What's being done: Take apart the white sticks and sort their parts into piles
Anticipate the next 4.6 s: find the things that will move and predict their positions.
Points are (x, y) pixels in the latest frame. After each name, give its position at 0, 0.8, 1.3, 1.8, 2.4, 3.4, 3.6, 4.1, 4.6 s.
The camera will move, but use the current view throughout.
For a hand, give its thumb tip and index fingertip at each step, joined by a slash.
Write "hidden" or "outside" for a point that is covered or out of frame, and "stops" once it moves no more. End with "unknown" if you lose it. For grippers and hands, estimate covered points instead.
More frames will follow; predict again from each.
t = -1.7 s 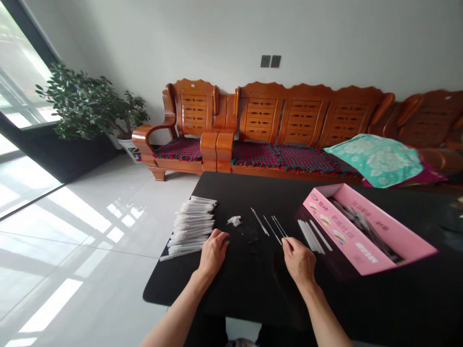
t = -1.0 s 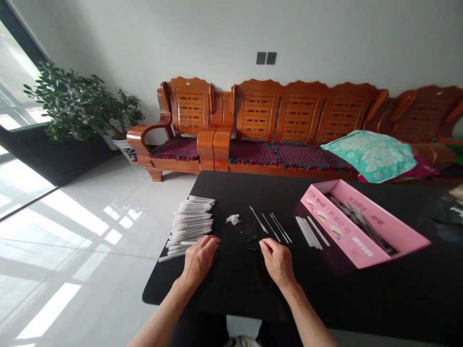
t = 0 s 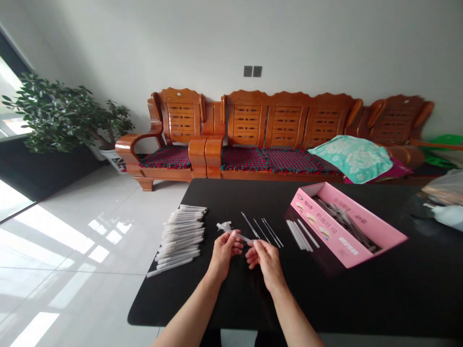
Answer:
white translucent pen stick: (238, 236) (235, 230) (235, 230) (236, 230) (229, 229) (222, 224) (239, 232) (249, 247) (250, 244)
left hand: (238, 233)/(241, 234) (238, 227)/(241, 231) (238, 227)/(240, 231) (239, 227)/(240, 232) (231, 225)/(233, 228) (226, 221)/(228, 223) (242, 230)/(245, 233) (240, 225)/(245, 228) (235, 219)/(238, 224)
right hand: (256, 239)/(248, 244) (252, 240)/(249, 251) (252, 240)/(248, 250) (251, 241)/(248, 251) (254, 249)/(255, 255) (281, 244)/(279, 245) (269, 239)/(265, 244) (254, 245)/(243, 255) (253, 251)/(251, 259)

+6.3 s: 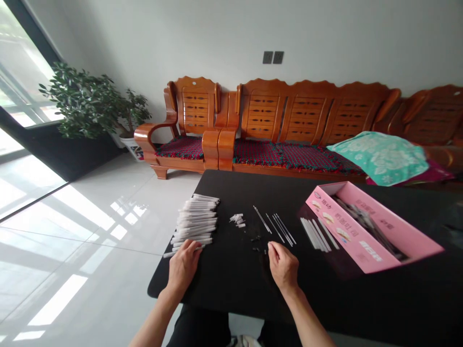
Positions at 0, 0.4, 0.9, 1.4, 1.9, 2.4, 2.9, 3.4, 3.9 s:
white translucent pen stick: (182, 251) (188, 260) (245, 237) (252, 224) stops
left hand: (200, 248)/(203, 247) (207, 254)/(210, 257) (258, 241)/(263, 244) (253, 220)/(254, 222) stops
right hand: (271, 246)/(268, 244) (268, 246)/(265, 245) (264, 236)/(260, 249) (268, 232)/(261, 241) (265, 236)/(261, 245) stops

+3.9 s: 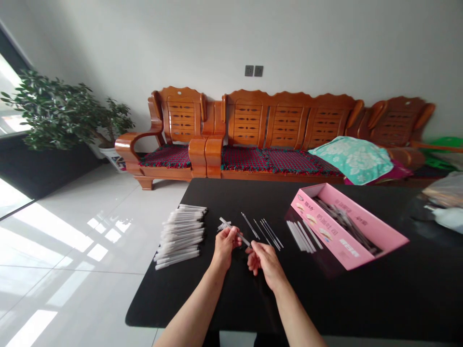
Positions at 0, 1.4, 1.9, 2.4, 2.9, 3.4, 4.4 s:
white translucent pen stick: (236, 231) (233, 231) (228, 226) (250, 247) (250, 245) (255, 248) (307, 232)
left hand: (239, 227)/(240, 231) (235, 226)/(236, 229) (231, 221)/(233, 223) (241, 225)/(248, 226) (244, 227)/(248, 230) (249, 227)/(253, 231) (223, 233)/(222, 225)
right hand: (251, 242)/(248, 251) (253, 246)/(249, 244) (277, 243)/(276, 242) (255, 246)/(247, 258) (251, 248)/(249, 259) (260, 245)/(250, 258) (302, 234)/(305, 237)

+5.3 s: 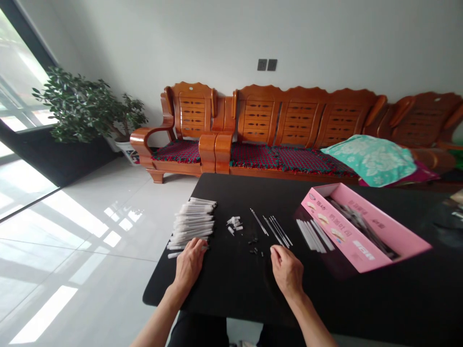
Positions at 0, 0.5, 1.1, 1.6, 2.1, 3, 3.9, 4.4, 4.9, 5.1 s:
white translucent pen stick: hidden (197, 244) (253, 226) (250, 228) (249, 228) (247, 228) (239, 223) (240, 225) (233, 220) (245, 229)
thin pen refill: hidden hidden hidden hidden hidden hidden hidden (255, 241) (275, 232) (272, 231)
left hand: (203, 248)/(207, 246) (216, 246)/(221, 247) (247, 233)/(248, 235) (250, 224)/(252, 228) (249, 223)/(251, 228) (248, 223)/(250, 228) (241, 218)/(242, 223) (241, 220)/(243, 224) (235, 216)/(237, 219) (248, 225)/(250, 229)
right hand: (274, 249)/(271, 248) (253, 250)/(251, 259) (267, 238)/(261, 244) (266, 239)/(259, 251) (263, 240)/(257, 251) (260, 243)/(257, 249) (264, 243)/(264, 249) (258, 244)/(257, 253) (285, 248)/(283, 253) (279, 241)/(277, 243)

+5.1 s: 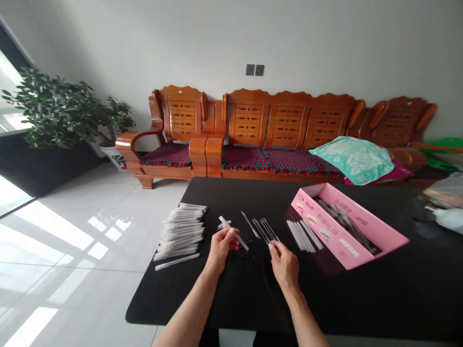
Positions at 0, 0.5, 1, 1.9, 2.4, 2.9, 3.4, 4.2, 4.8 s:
white translucent pen stick: (234, 234) (246, 251) (255, 255) (307, 236) (307, 236) (307, 236) (307, 236) hidden hidden
white translucent pen stick: (177, 261) (177, 261) (177, 261) (177, 261) (179, 263) (215, 262) (238, 238) (236, 234) (235, 232)
left hand: (237, 229)/(240, 233) (239, 227)/(245, 229) (224, 215)/(228, 217) (217, 247)/(221, 242) (199, 260)/(204, 260) (232, 259)/(235, 259) (235, 245)/(236, 246) (237, 228)/(239, 232) (236, 227)/(239, 231)
right hand: (270, 244)/(268, 246) (252, 248)/(241, 260) (256, 260)/(254, 265) (284, 247)/(284, 245) (272, 253)/(272, 250) (239, 258)/(237, 265) (252, 246)/(249, 251) stops

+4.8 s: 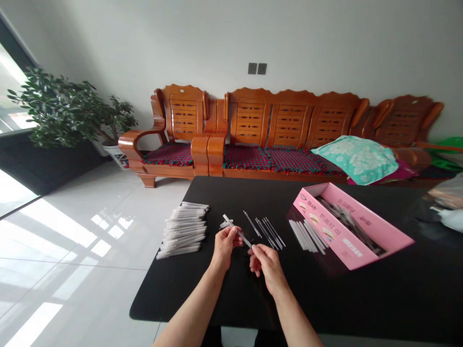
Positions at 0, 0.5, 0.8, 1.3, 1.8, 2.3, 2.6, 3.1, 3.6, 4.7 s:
white translucent pen stick: (238, 231) (238, 231) (236, 230) (239, 234) (242, 242) (248, 245) (248, 249) (251, 251) (249, 247) (255, 250)
left hand: (239, 226)/(241, 230) (239, 227)/(241, 231) (236, 225)/(239, 229) (240, 229)/(243, 232) (235, 223)/(239, 225) (240, 225)/(243, 229) (242, 226)/(244, 230) (243, 226)/(246, 230) (242, 224)/(244, 228) (245, 234)/(247, 238)
right hand: (253, 244)/(250, 252) (252, 245)/(249, 251) (252, 248)/(252, 253) (256, 241)/(252, 250) (251, 249)/(246, 262) (255, 251)/(250, 264) (253, 250)/(250, 263) (253, 250)/(244, 260) (249, 246)/(245, 257) (257, 248)/(250, 259)

